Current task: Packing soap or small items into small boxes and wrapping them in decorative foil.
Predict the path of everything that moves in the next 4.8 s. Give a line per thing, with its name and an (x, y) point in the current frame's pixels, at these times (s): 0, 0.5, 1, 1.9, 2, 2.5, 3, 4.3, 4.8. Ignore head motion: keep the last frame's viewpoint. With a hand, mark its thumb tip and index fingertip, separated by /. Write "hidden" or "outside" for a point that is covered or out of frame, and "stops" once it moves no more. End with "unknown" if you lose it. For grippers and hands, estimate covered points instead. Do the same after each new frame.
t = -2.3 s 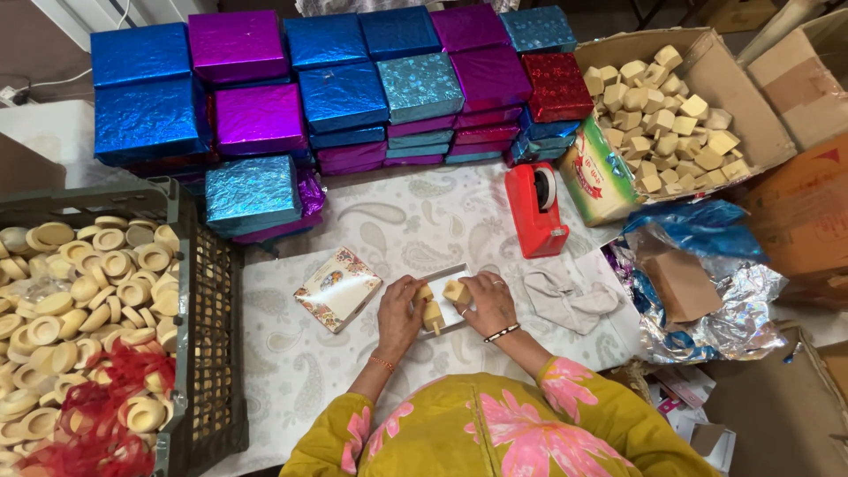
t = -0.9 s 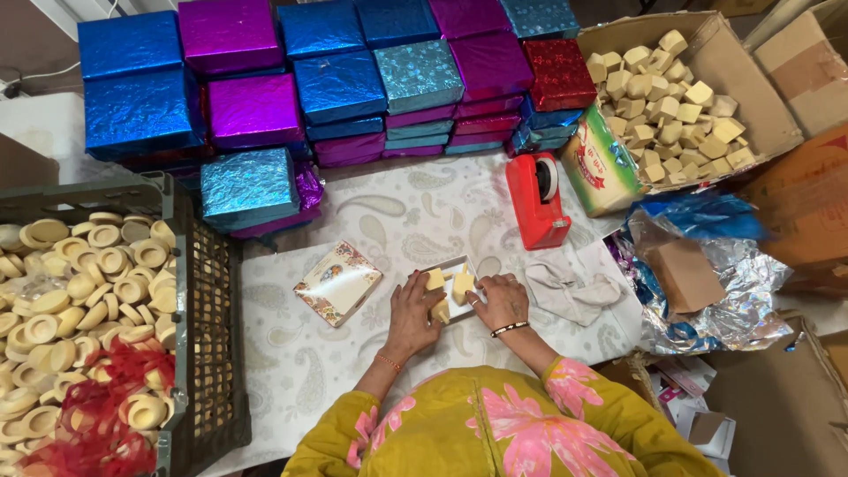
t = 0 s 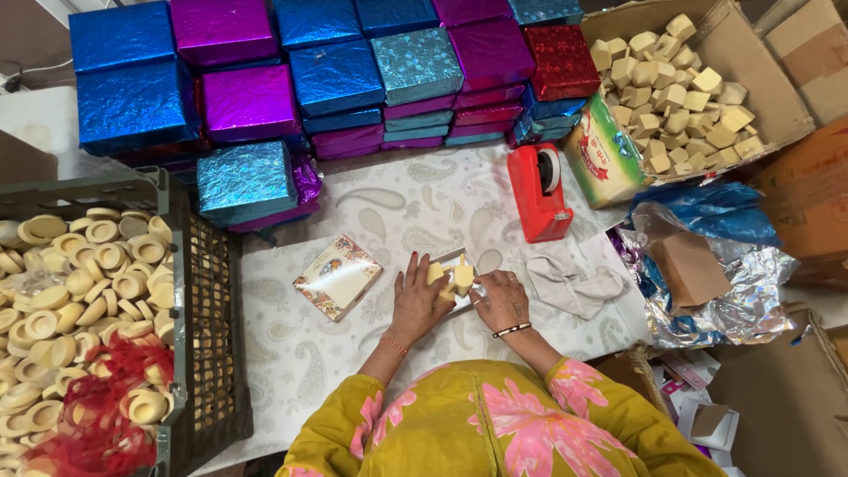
small white box base: (452, 284) (451, 281) (446, 283) (448, 287) (447, 286) (446, 286) (446, 285) (458, 309) (459, 306)
cream floral box lid: (338, 277) (338, 277) (338, 277) (338, 277) (338, 277) (340, 271) (382, 263) (451, 286) (452, 285)
left hand: (451, 309)/(446, 280) (452, 300)/(445, 294) (438, 299)/(437, 289) (432, 301)/(422, 273) (439, 302)/(425, 270) (375, 291)/(336, 248) (393, 293)/(359, 248) (451, 324)/(447, 268) (451, 322)/(447, 267)
right hand: (474, 295)/(478, 282) (468, 296)/(470, 283) (445, 316)/(444, 281) (470, 290)/(467, 274) (469, 292)/(465, 275) (484, 292)/(480, 271) (480, 293)/(482, 272) (486, 288)/(482, 285) (482, 292)/(481, 284)

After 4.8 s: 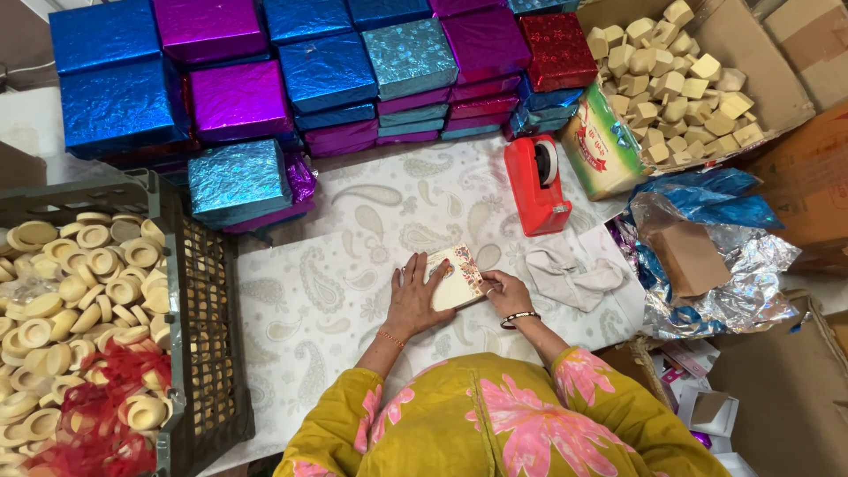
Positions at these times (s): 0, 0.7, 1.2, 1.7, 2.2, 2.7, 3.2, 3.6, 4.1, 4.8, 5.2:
small white box base: (458, 299) (450, 302) (434, 287) (433, 285) (440, 293) stops
cream floral box lid: (450, 278) (445, 281) (431, 263) (430, 261) (437, 269) stops
blue and silver foil sheet: (706, 199) (706, 199) (706, 199) (706, 199) (706, 199) (706, 199) (706, 199) (706, 199) (706, 199) (716, 203) (695, 212)
brown rectangular block: (689, 257) (689, 257) (689, 257) (689, 257) (689, 257) (689, 257) (689, 257) (689, 257) (672, 252) (669, 256) (665, 264)
left hand: (451, 315)/(445, 261) (419, 293)/(403, 267) (403, 271)/(391, 248) (403, 265)/(391, 238) (369, 290)/(348, 267) (367, 297)/(349, 276) (371, 298)/(354, 278) (366, 296)/(352, 281) (436, 264)/(428, 251) (683, 245)/(709, 216) (661, 240)/(660, 239)
right hand: (481, 285)/(480, 277) (482, 286)/(480, 280) (467, 274)/(465, 268) (459, 279)/(454, 253) (504, 282)/(512, 254) (510, 295)/(515, 268) (511, 295)/(517, 268) (537, 290)/(539, 274) (675, 270)/(696, 251) (660, 281)/(697, 249) (659, 281)/(697, 251)

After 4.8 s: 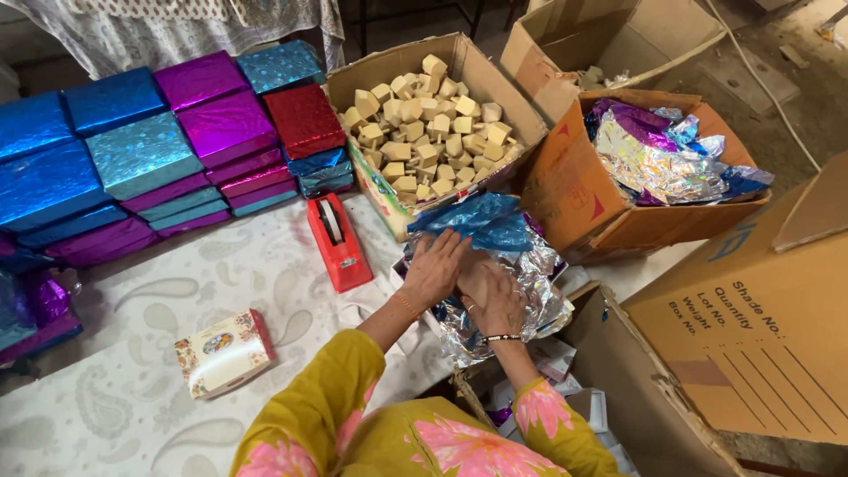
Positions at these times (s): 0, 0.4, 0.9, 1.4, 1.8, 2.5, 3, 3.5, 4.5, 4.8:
blue and silver foil sheet: (477, 223) (473, 232) (466, 239) (466, 243) (467, 257) (476, 300) (474, 329) (476, 351) (302, 355) (231, 356)
brown rectangular block: (480, 274) (479, 283) (476, 290) (534, 277) (551, 275) (496, 257) (470, 249) (475, 246) stops
left hand: (457, 268)/(468, 237) (447, 266)/(447, 265) (433, 271)/(439, 251) (436, 250)/(435, 251) (434, 273)/(437, 264) (443, 333)/(452, 321) (452, 386)/(464, 368) (427, 412)/(439, 402) (169, 348)/(184, 337) (116, 390)/(125, 393)
right hand: (465, 303)/(485, 266) (464, 303)/(487, 267) (475, 309)/(503, 271) (532, 302)/(548, 269) (549, 292)/(565, 267) (499, 278)/(509, 243) (467, 270)/(482, 239) (468, 275)/(487, 239) (472, 276)/(494, 241) (463, 269)/(478, 239)

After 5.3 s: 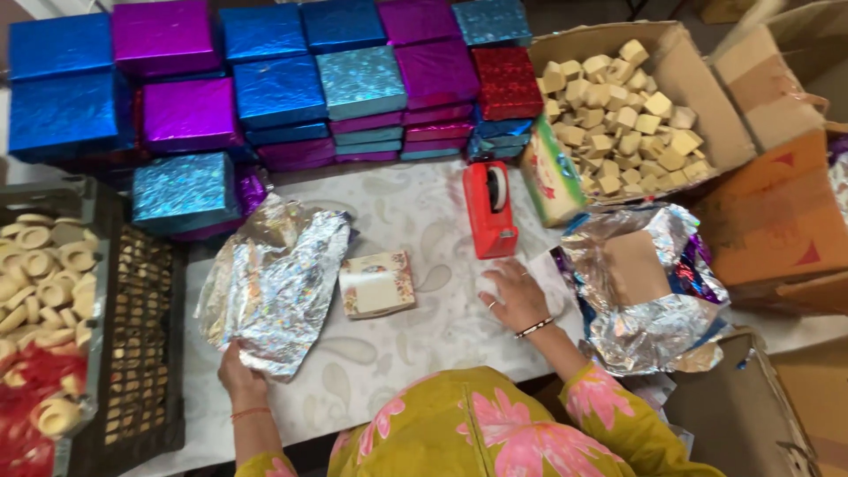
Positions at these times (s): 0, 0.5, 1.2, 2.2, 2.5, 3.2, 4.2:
cream floral box lid: (376, 284) (376, 284) (365, 283) (437, 253) stops
blue and silver foil sheet: (276, 285) (276, 280) (276, 282) (338, 260) (340, 260) (335, 273) (338, 271)
white cloth rag: (527, 285) (528, 290) (523, 302) stops
left hand: (232, 339)/(239, 337) (241, 336)/(247, 330) (244, 335)/(249, 329) (363, 354)/(381, 362) (371, 323)/(387, 308) (324, 308)/(312, 281) (359, 312)/(351, 281)
right hand: (485, 295)/(487, 273) (501, 312)/(495, 292) (363, 319)/(345, 284) (371, 342)/(358, 306) (380, 346)/(377, 320) (375, 344)/(367, 314) (402, 309)/(397, 276)

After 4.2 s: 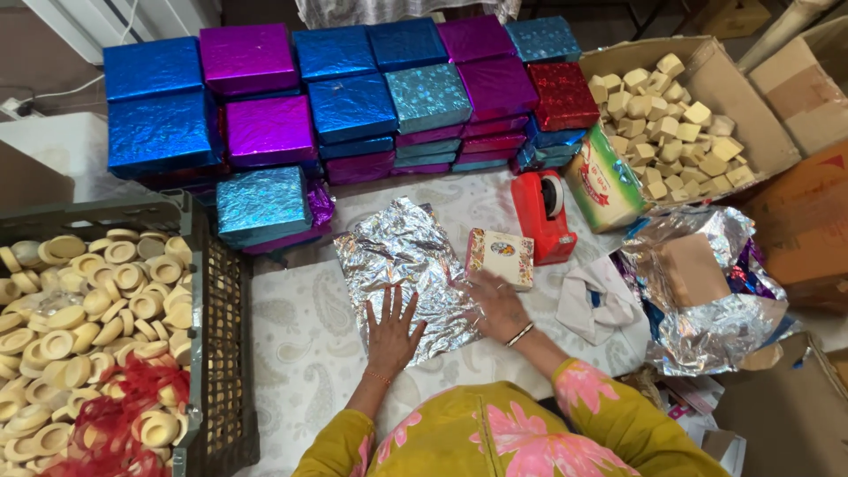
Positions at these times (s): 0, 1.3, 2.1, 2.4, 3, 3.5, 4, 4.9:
small white box base: hidden hidden hidden (430, 284) (427, 303) stops
cream floral box lid: (500, 258) (492, 283) (466, 267) (428, 271) hidden hidden hidden hidden
blue and silver foil sheet: (404, 281) (404, 281) (430, 291) stops
left hand: (424, 321)/(414, 291) (422, 323)/(412, 293) (443, 334)/(436, 301) (442, 335)/(440, 319) (455, 376)/(451, 357) (454, 380)/(454, 364) (453, 378)/(454, 364) (452, 366)/(454, 359)
right hand: (467, 316)/(461, 284) (506, 280)/(506, 285) (476, 268)/(483, 256) (443, 290)/(439, 262) (447, 330)/(432, 305) (446, 333)/(434, 315) (453, 331)/(437, 314) (454, 325)/(445, 305)

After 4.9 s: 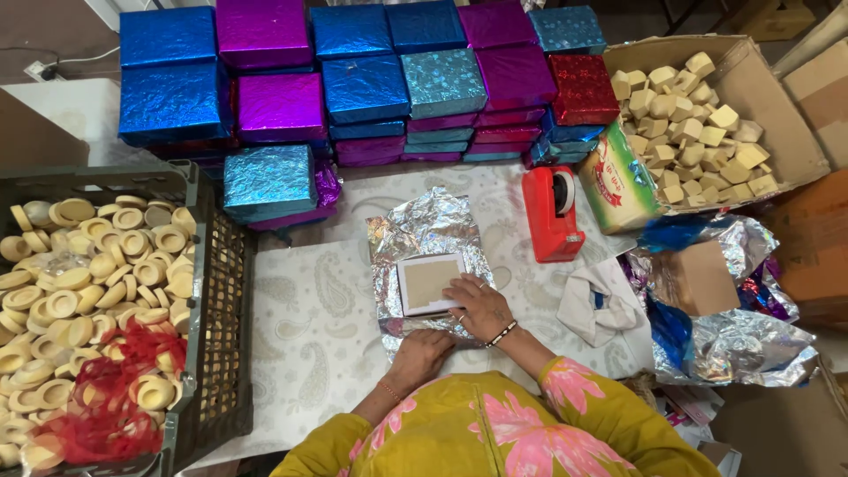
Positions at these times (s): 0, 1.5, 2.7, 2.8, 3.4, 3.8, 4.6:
small white box base: (432, 284) (434, 275) (432, 274) (432, 275) (434, 265) stops
blue and silver foil sheet: (431, 272) (429, 255) stops
left hand: (449, 351)/(451, 344) (443, 320)/(444, 306) (432, 329)/(440, 320) (435, 320)/(439, 314) (428, 279)/(430, 273) (424, 284)/(414, 251) (418, 277)/(414, 252)
right hand: (454, 311)/(447, 289) (462, 309)/(463, 302) (442, 305)/(431, 279) (444, 301)/(440, 278) (461, 285)/(462, 278) (458, 282)/(462, 270) (462, 265)/(466, 258)

